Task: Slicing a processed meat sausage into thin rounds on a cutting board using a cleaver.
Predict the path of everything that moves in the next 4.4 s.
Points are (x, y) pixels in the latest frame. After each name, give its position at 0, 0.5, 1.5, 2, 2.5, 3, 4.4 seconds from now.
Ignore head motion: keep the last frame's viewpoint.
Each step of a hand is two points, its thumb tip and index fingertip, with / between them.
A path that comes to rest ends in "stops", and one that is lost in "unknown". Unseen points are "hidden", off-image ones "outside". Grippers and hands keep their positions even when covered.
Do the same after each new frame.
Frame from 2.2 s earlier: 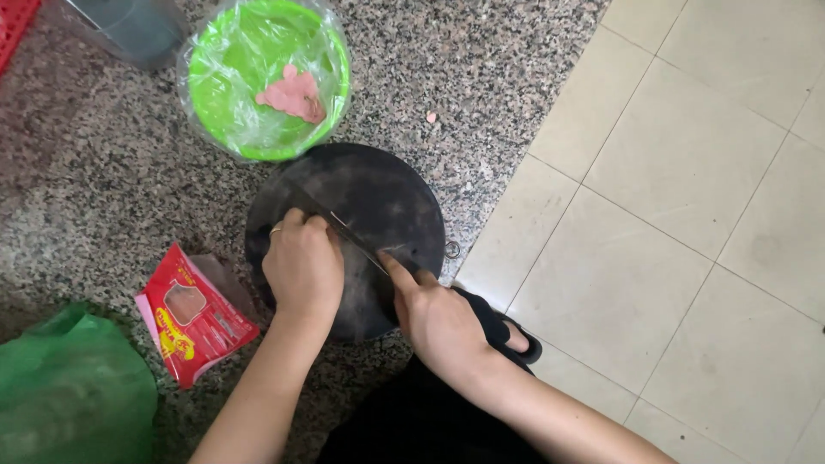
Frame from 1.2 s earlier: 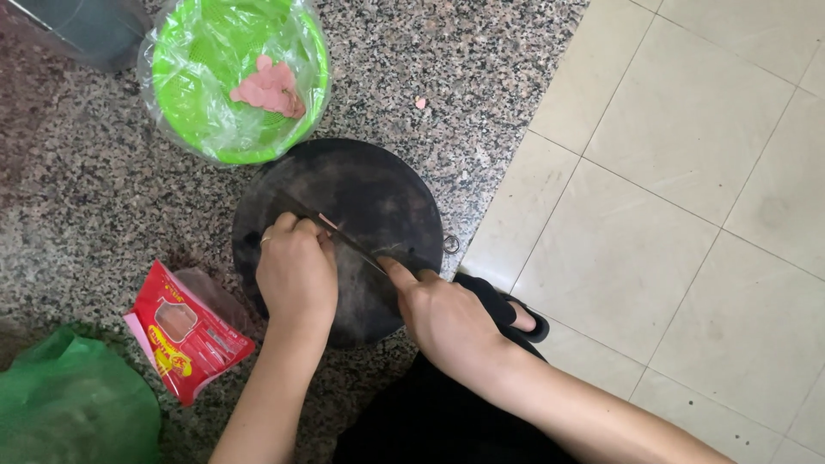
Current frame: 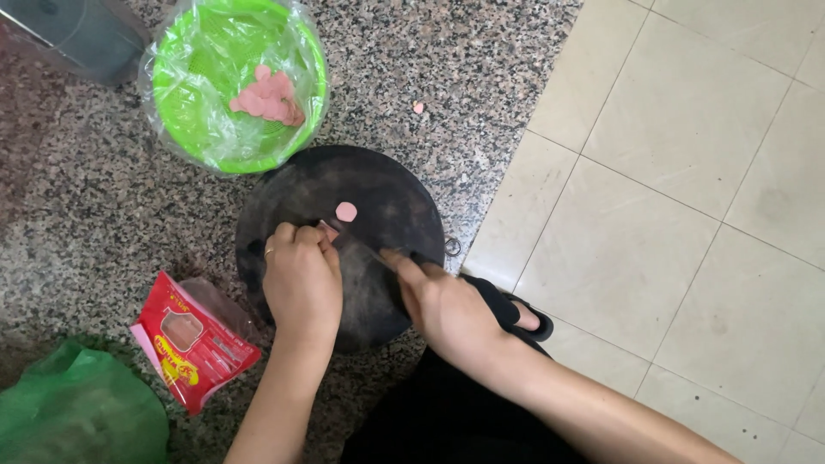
steel cleaver with wooden handle: (353, 244) (353, 247) (338, 242) (343, 245) (316, 223) (343, 245) (327, 225)
right hand: (406, 284)/(391, 259) (417, 305)/(401, 259) (399, 287)/(380, 260) (403, 287)/(385, 263) (370, 263)/(354, 240) (409, 290)/(388, 265) (379, 264)/(363, 243)

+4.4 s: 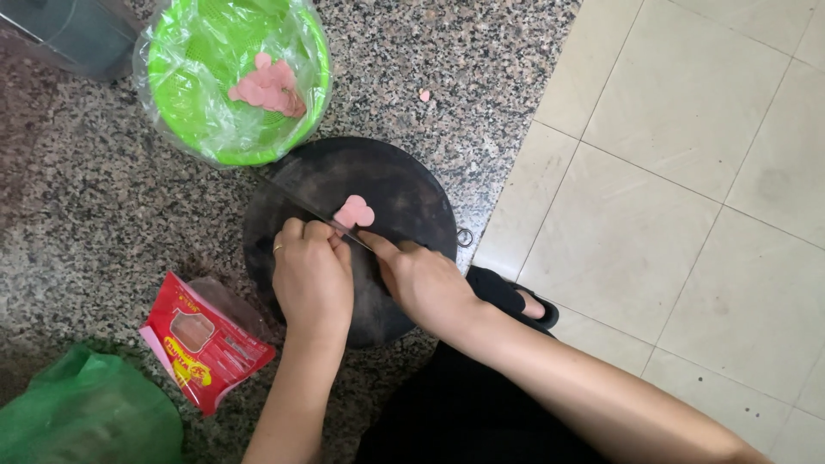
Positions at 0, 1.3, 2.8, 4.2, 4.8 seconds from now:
steel cleaver with wooden handle: (330, 220) (353, 238) (311, 219) (315, 223) (361, 255)
right hand: (384, 259)/(367, 237) (400, 268)/(384, 248) (372, 259)/(354, 237) (379, 259)/(358, 237) (430, 296)/(403, 273)

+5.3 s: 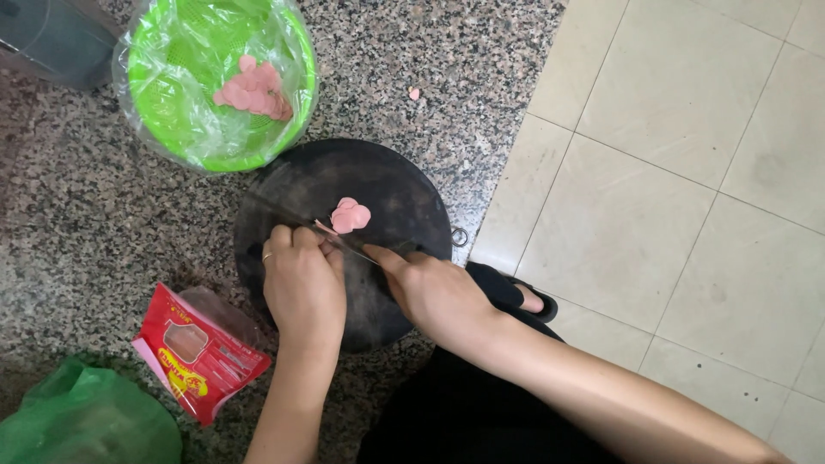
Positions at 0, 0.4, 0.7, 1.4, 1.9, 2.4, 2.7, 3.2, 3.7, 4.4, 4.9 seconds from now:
steel cleaver with wooden handle: (333, 237) (315, 226) (347, 250) (322, 235) (335, 235) (348, 251) (332, 241) (304, 224) (345, 248) (324, 238) (334, 242)
right hand: (393, 269)/(371, 248) (379, 260)/(355, 236) (419, 288)/(393, 264) (383, 265)/(362, 244) (393, 269)/(372, 247) (422, 290)/(396, 266) (402, 277)/(376, 253) (367, 255)/(349, 236) (409, 279)/(383, 255) (385, 267)/(365, 249) (394, 271)/(372, 252)

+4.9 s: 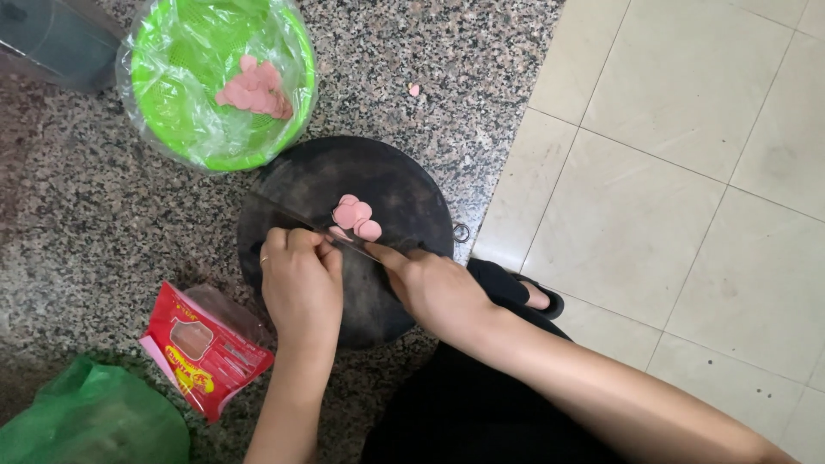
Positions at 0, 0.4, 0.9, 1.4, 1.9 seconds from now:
steel cleaver with wooden handle: (335, 240) (351, 251) (319, 235) (348, 241) (361, 265)
left hand: (324, 250)/(321, 250) (327, 255)/(317, 254) (326, 252)/(316, 253) (324, 251)/(319, 249) (356, 264)/(328, 250)
right hand: (395, 269)/(373, 250) (425, 286)/(399, 264) (377, 263)/(360, 247) (399, 274)/(380, 254) (400, 299)/(378, 254)

